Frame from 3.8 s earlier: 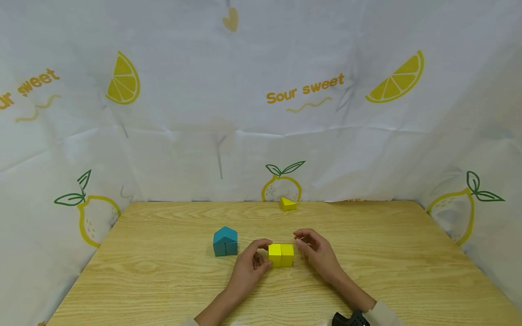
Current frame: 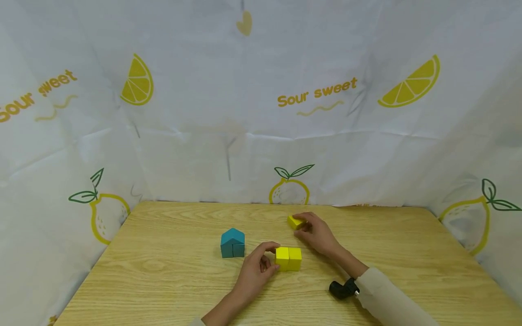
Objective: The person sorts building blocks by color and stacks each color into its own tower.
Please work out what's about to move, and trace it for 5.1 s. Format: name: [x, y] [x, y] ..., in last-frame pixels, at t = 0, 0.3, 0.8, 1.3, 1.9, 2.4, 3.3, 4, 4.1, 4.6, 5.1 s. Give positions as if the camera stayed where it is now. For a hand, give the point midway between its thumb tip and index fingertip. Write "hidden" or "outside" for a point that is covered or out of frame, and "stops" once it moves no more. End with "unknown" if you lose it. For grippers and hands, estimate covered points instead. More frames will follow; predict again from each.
yellow triangular block: [295, 223] [301, 232] [305, 241] [305, 241] [305, 241] [306, 241] [304, 240] [301, 237] [300, 238] [294, 246] [291, 250]
right hand: [301, 225] [306, 235] [312, 241] [313, 238] [314, 238] [313, 242] [312, 240] [309, 239] [308, 240] [300, 247] [297, 251]

